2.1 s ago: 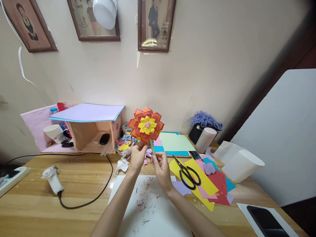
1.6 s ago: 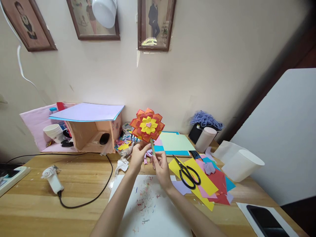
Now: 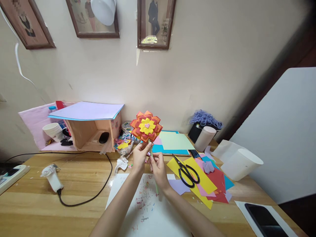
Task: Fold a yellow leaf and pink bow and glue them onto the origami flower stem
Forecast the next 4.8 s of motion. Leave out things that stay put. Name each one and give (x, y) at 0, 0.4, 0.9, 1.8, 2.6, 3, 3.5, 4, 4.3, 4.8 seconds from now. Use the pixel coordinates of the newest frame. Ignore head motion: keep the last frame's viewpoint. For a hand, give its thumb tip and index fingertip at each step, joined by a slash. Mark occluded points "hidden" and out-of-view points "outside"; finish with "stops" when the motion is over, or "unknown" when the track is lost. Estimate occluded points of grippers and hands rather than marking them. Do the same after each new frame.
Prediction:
origami flower with green stem: (146, 128) (146, 129) (158, 135) (157, 136) (155, 133) (154, 134) (157, 134) (158, 134) (159, 134) (156, 133)
pleated yellow paper leaf: hidden hidden hidden (171, 140) (169, 139) (169, 140) (169, 140) (144, 139) (145, 140) (168, 141)
left hand: (151, 144)/(151, 141) (151, 143)/(150, 142) (162, 150)/(162, 148) (162, 150)/(161, 147) (160, 148)/(159, 145) (160, 149)/(160, 145) (161, 149)/(160, 145) (161, 149)/(155, 145) (160, 149)/(156, 146) (160, 148)/(158, 144)
right hand: (152, 156)/(152, 157) (149, 156)/(151, 156) (168, 143)/(165, 140) (168, 143)/(166, 142) (160, 148)/(157, 147) (160, 147)/(158, 147) (161, 147)/(159, 145) (160, 148)/(158, 145) (160, 148)/(158, 145) (162, 148)/(161, 143)

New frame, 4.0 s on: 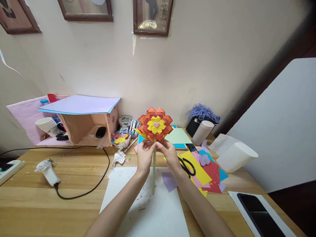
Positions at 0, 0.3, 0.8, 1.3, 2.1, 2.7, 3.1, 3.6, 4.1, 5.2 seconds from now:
pleated yellow paper leaf: (141, 134) (142, 134) (165, 135) (166, 136) (145, 138) (167, 136) stops
right hand: (157, 143)/(155, 139) (157, 142)/(155, 139) (159, 142)/(158, 137) (161, 141)/(159, 134) (157, 144)/(156, 142) (158, 142)/(157, 138) (163, 138)/(161, 136) (164, 139)/(162, 139) (165, 139)/(164, 136) (164, 138)/(162, 136)

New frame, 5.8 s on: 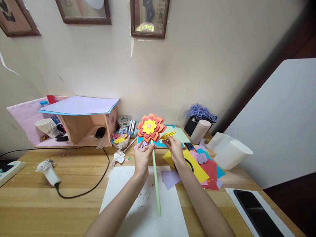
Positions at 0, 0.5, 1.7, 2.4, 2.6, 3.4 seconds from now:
origami flower with green stem: (150, 130) (129, 134) outside (1, 183) (3, 182) (12, 177)
pleated yellow paper leaf: (167, 136) (161, 142) (159, 148) stops
white hot glue gun: (49, 173) (49, 173) (49, 178) (59, 175) (57, 178) (67, 175)
left hand: (154, 143)/(143, 140) (133, 154)/(121, 148) outside (18, 219)/(39, 208) (16, 220)/(40, 207) (21, 216)/(44, 204)
right hand: (168, 136)/(167, 138) (166, 142)/(167, 138) (46, 189)/(53, 179) (53, 189)/(66, 192) (50, 196)/(62, 200) (54, 193)/(66, 195)

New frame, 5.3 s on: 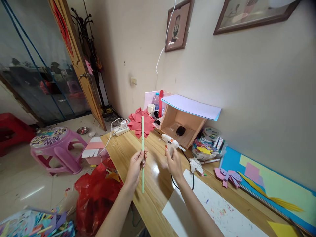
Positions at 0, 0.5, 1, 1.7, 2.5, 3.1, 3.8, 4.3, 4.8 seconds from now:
origami flower with green stem: (142, 126) (146, 125) (211, 123) (302, 140) (300, 143) (313, 147) outside outside outside
pleated yellow paper leaf: (269, 198) (269, 198) (269, 198) (276, 193) outside outside outside outside outside
white hot glue gun: (171, 144) (162, 140) (154, 137) stops
left hand: (145, 151)/(148, 152) (159, 159)/(160, 158) (221, 171)/(218, 166) (298, 187)/(291, 184) (291, 183)/(291, 190) (302, 188)/(298, 196) outside outside outside

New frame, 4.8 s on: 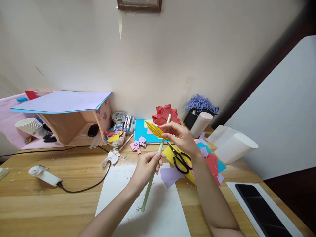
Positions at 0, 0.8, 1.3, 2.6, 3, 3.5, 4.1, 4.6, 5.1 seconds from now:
origami flower with green stem: (166, 118) (162, 117) (161, 117) (164, 117) (164, 117) (163, 117) (159, 113) (159, 115) (160, 115)
pleated yellow paper leaf: (159, 132) (157, 130) (156, 131) (155, 131) (156, 131) (154, 133) (147, 138) (149, 142) (148, 141)
left hand: (163, 152)/(167, 159) (159, 150)/(164, 155) (159, 149)/(165, 155) (161, 151)/(167, 157) (162, 152)/(167, 157) (162, 153)/(167, 158) (160, 155)/(167, 160) (161, 157)/(167, 164) (162, 157)/(167, 170)
right hand: (163, 134)/(160, 129) (167, 136)/(164, 137) (166, 136)/(162, 137) (170, 138)/(159, 136) (170, 138)/(161, 136) (169, 135)/(164, 137) (163, 135)/(164, 140) (163, 140)/(161, 136) (162, 140)/(161, 142)

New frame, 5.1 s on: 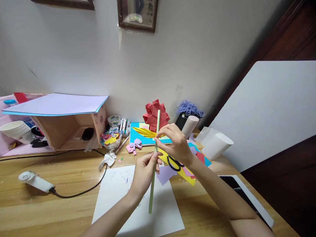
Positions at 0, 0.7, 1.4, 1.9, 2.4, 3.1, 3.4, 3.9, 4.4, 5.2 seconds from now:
origami flower with green stem: (157, 117) (144, 118) (146, 119) (146, 120) (146, 120) (145, 120) (146, 120) (146, 120) (146, 120) (141, 118)
pleated yellow paper leaf: (152, 134) (149, 137) (153, 142) (155, 140) (154, 141) (154, 142) (154, 142) (154, 142) (155, 142) (150, 138)
left hand: (159, 152)/(163, 164) (156, 153)/(160, 152) (160, 156)/(165, 156) (160, 156)/(165, 157) (160, 156)/(165, 158) (160, 157)/(166, 159) (160, 156)/(165, 157) (160, 157)/(166, 160) (160, 158)/(165, 159) (158, 156)/(163, 157)

